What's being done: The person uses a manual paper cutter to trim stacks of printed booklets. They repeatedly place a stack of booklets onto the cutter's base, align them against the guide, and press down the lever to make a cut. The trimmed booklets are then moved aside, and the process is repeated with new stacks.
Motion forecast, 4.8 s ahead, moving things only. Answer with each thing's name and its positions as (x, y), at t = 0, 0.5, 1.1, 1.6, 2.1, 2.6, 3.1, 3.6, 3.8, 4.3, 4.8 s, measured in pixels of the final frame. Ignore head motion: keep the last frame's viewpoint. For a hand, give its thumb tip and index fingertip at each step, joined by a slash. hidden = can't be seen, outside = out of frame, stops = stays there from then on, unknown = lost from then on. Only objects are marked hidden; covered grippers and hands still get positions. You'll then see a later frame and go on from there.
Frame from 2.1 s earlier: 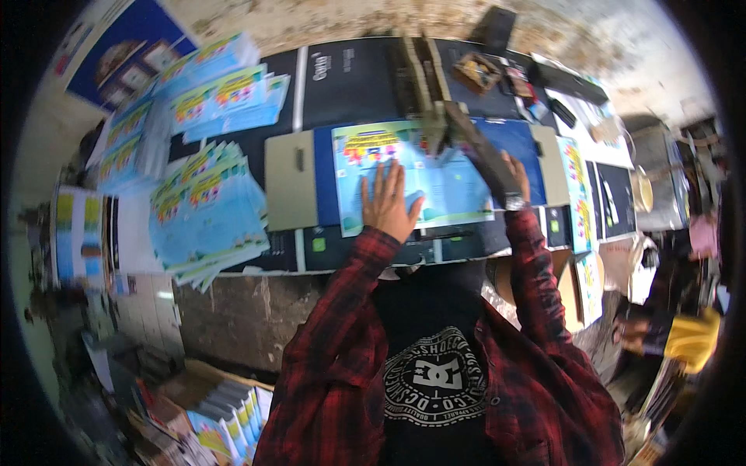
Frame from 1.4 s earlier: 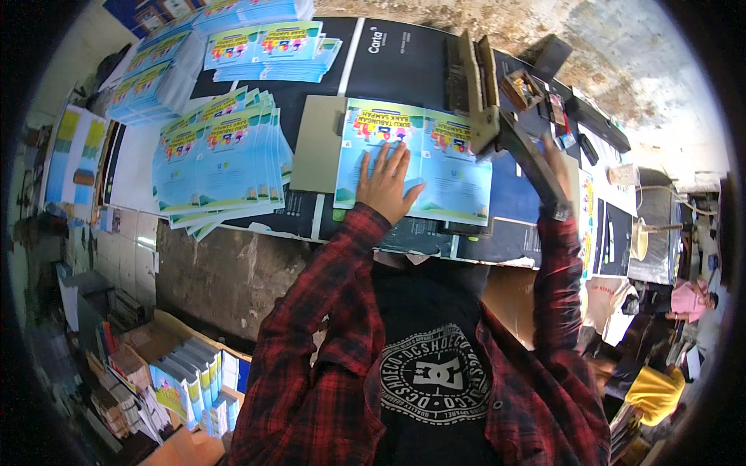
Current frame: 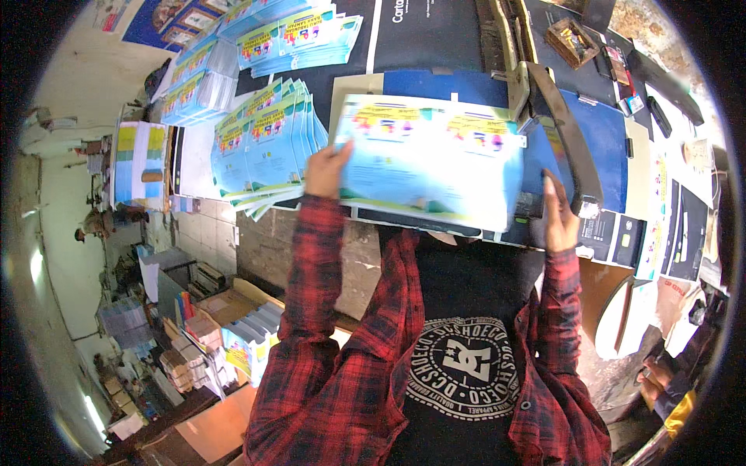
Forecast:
light blue printed booklet stack: (427, 161) (267, 143) stops
light blue printed booklet stack: (655, 227) (655, 227) (655, 225) (672, 249) (558, 208) (559, 179) (562, 157) (562, 151) (563, 154) stops
left hand: (343, 142)/(347, 143) (187, 147)/(181, 152) (182, 225)/(181, 205) (592, 269)/(609, 223) (499, 199)/(502, 192) (473, 155)/(477, 150) (472, 128)/(470, 124) (457, 110)/(462, 114) (461, 111)/(469, 113) (476, 113)/(475, 110) (476, 114)/(477, 109)
right hand: (548, 189)/(564, 168) (643, 223)/(657, 224) (649, 204)/(660, 221) (685, 240)/(680, 250) (565, 156)/(576, 162) (568, 188)/(592, 171) (574, 155)/(597, 143) (569, 141)/(598, 131) (569, 141)/(598, 133) (560, 136)/(595, 126) (556, 136)/(596, 122)

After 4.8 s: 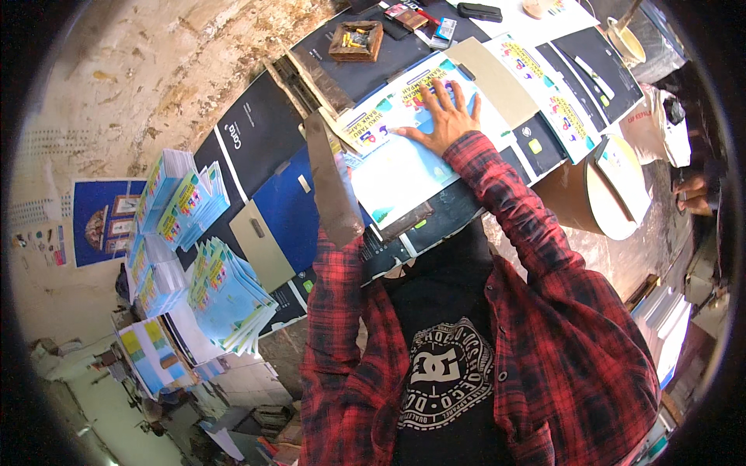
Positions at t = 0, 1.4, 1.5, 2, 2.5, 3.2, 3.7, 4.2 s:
metal lever handle: (333, 178) (347, 152) (344, 162) (384, 124) (384, 124) (384, 124) (354, 162) (407, 112)
light blue printed booklet stack: (417, 140) (410, 137) (418, 137) (427, 133) (430, 124) (379, 156) (377, 165) (389, 156)
left hand: (341, 169)/(342, 162) (387, 188)/(358, 167) (386, 190)/(357, 169) (392, 184)/(372, 159) (385, 186)/(362, 165) (362, 199)/(340, 182) (362, 204)/(340, 187) (339, 195)/(326, 195)
right hand: (400, 133)/(427, 85) (366, 217)/(349, 155) (362, 218)/(345, 154) (463, 96)/(486, 67) (474, 89)/(488, 57) (302, 104)/(281, 70) (359, 227)/(331, 174) (449, 135)/(457, 92)

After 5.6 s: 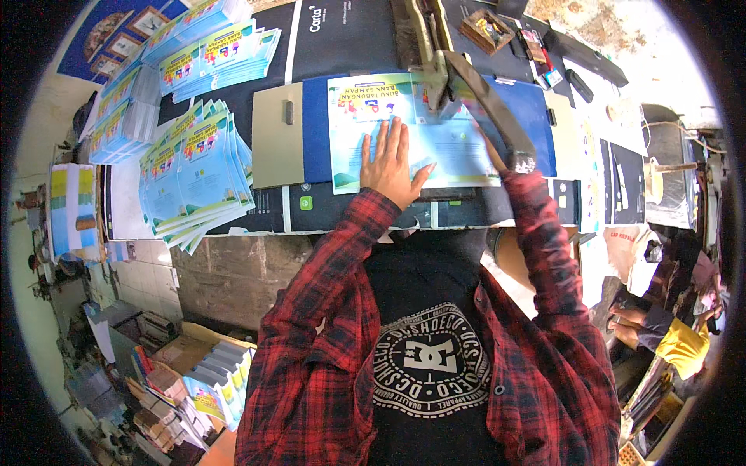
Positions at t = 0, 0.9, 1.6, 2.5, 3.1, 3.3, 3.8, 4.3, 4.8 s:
metal lever handle: (490, 108) (463, 108) (525, 101) (459, 109) (466, 112) (487, 110) stops
light blue printed booklet stack: (417, 132) (422, 125) (405, 129) (392, 128) (386, 130) (382, 131) (354, 157) (197, 180) (195, 183)
left hand: (429, 166)/(402, 126) (431, 164)/(404, 126) (414, 161)/(386, 126) (395, 160)/(367, 128) (393, 160)/(364, 127) (387, 157)/(360, 131) (283, 147)/(288, 148) (142, 184)/(144, 189) (248, 261)/(236, 203)
right hand: (480, 140)/(491, 98) (427, 162)/(463, 103) (500, 111)/(495, 112) (422, 163)/(463, 99) (440, 149)/(463, 91) (517, 20)/(485, 44) (452, 149)/(466, 132) (574, 167)/(601, 176) (574, 166)/(601, 175)

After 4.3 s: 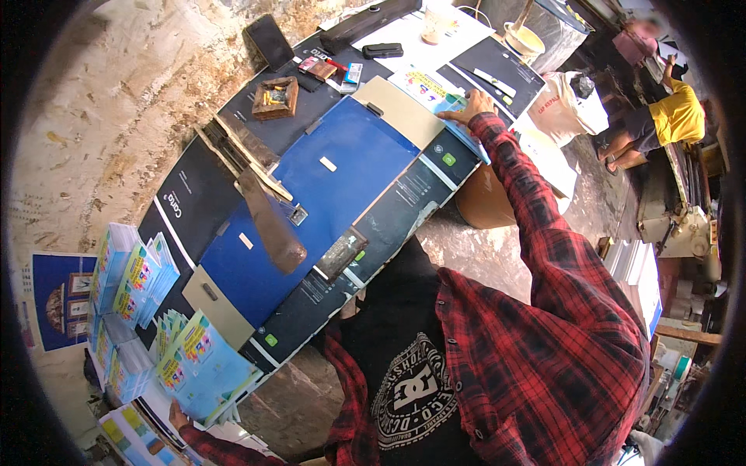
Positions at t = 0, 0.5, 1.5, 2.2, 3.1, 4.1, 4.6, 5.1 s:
metal lever handle: (270, 221) (270, 221) (270, 221) (270, 221) (270, 221) (270, 221) (280, 211) (292, 193)
light blue printed booklet stack: (445, 107) (454, 116) (414, 236) (323, 196) (335, 182) (331, 181) (332, 180) (327, 191)
left hand: (170, 397)/(174, 399) (237, 418)/(210, 390) (385, 282)/(365, 258) (265, 243)/(273, 238) (281, 227)/(280, 223) (323, 230)/(292, 218) stops
right hand: (440, 117)/(471, 96) (440, 116)/(471, 94) (421, 200)/(427, 191) (322, 192)/(325, 158) (331, 168)/(347, 121) (286, 130)/(264, 103) (302, 260)/(284, 206) (298, 225)/(277, 173)

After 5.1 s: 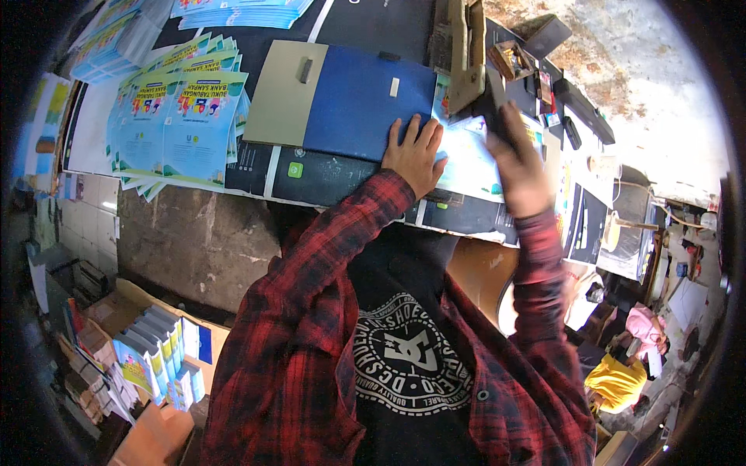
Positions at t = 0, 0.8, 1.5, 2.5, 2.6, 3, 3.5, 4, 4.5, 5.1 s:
metal lever handle: (508, 130) (517, 130) (496, 124) (524, 134) (524, 134) (524, 134) (524, 134) (524, 134) (492, 128) (520, 135)
light blue printed booklet stack: (490, 151) (464, 135) (458, 134) (463, 138) (462, 137) (392, 121) (412, 126) (424, 128) stops
left hand: (444, 160)/(439, 126) (411, 144)/(414, 120) (414, 144)/(415, 119) (407, 126)/(384, 109) (410, 113)/(393, 107) (314, 93)/(311, 101) (353, 100)/(329, 77) (430, 160)/(417, 121) (431, 163)/(422, 122) (430, 157)/(417, 118)
right hand: (481, 147)/(506, 106) (496, 150)/(512, 135) (450, 151)/(498, 108) (501, 163)/(517, 141) (488, 172)/(508, 150) (412, 148)/(447, 117) (439, 152)/(472, 124) (520, 118)/(535, 86) (431, 165)/(492, 122) (555, 94)/(520, 78)

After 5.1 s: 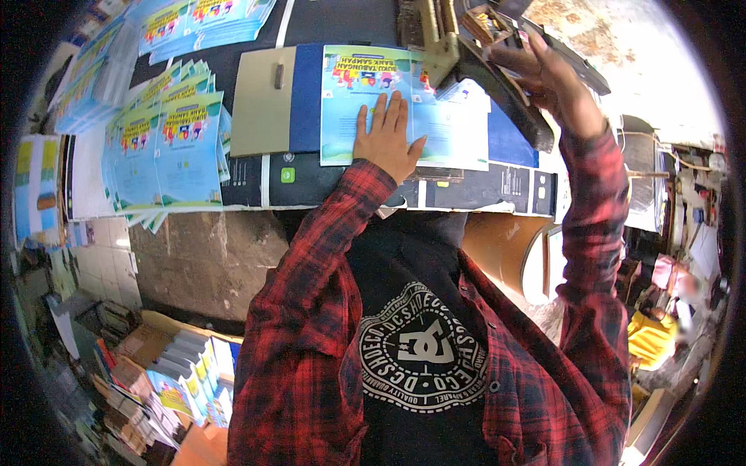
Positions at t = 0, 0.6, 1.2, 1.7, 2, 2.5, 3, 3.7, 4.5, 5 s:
metal lever handle: (508, 99) (508, 99) (508, 99) (470, 102) (469, 94) (515, 98) stops
light blue printed booklet stack: (408, 108) (390, 106) (374, 105) (373, 111) (369, 106) (381, 103) (260, 125) (181, 134) stops
light blue printed booklet stack: (569, 170) (569, 170) (569, 170) (569, 170) (569, 170) (569, 170) (569, 170) (555, 171) (571, 163) (512, 209)
left hand: (422, 137)/(401, 100) (404, 139)/(385, 100) (383, 134)/(361, 98) (383, 133)/(362, 97) (381, 135)/(359, 98) (301, 102)/(272, 96) (157, 137)/(168, 133) (109, 228)/(106, 213) (480, 304)/(495, 270) (460, 217)/(452, 205)
right hand: (533, 48)/(495, 40) (494, 105)/(482, 104) (534, 44)/(517, 23) (413, 142)/(456, 90) (416, 142)/(453, 88) (487, 92)/(488, 78) (548, 150)/(556, 151) (548, 166)/(567, 174) (581, 166)/(580, 170) (520, 184)/(522, 188)

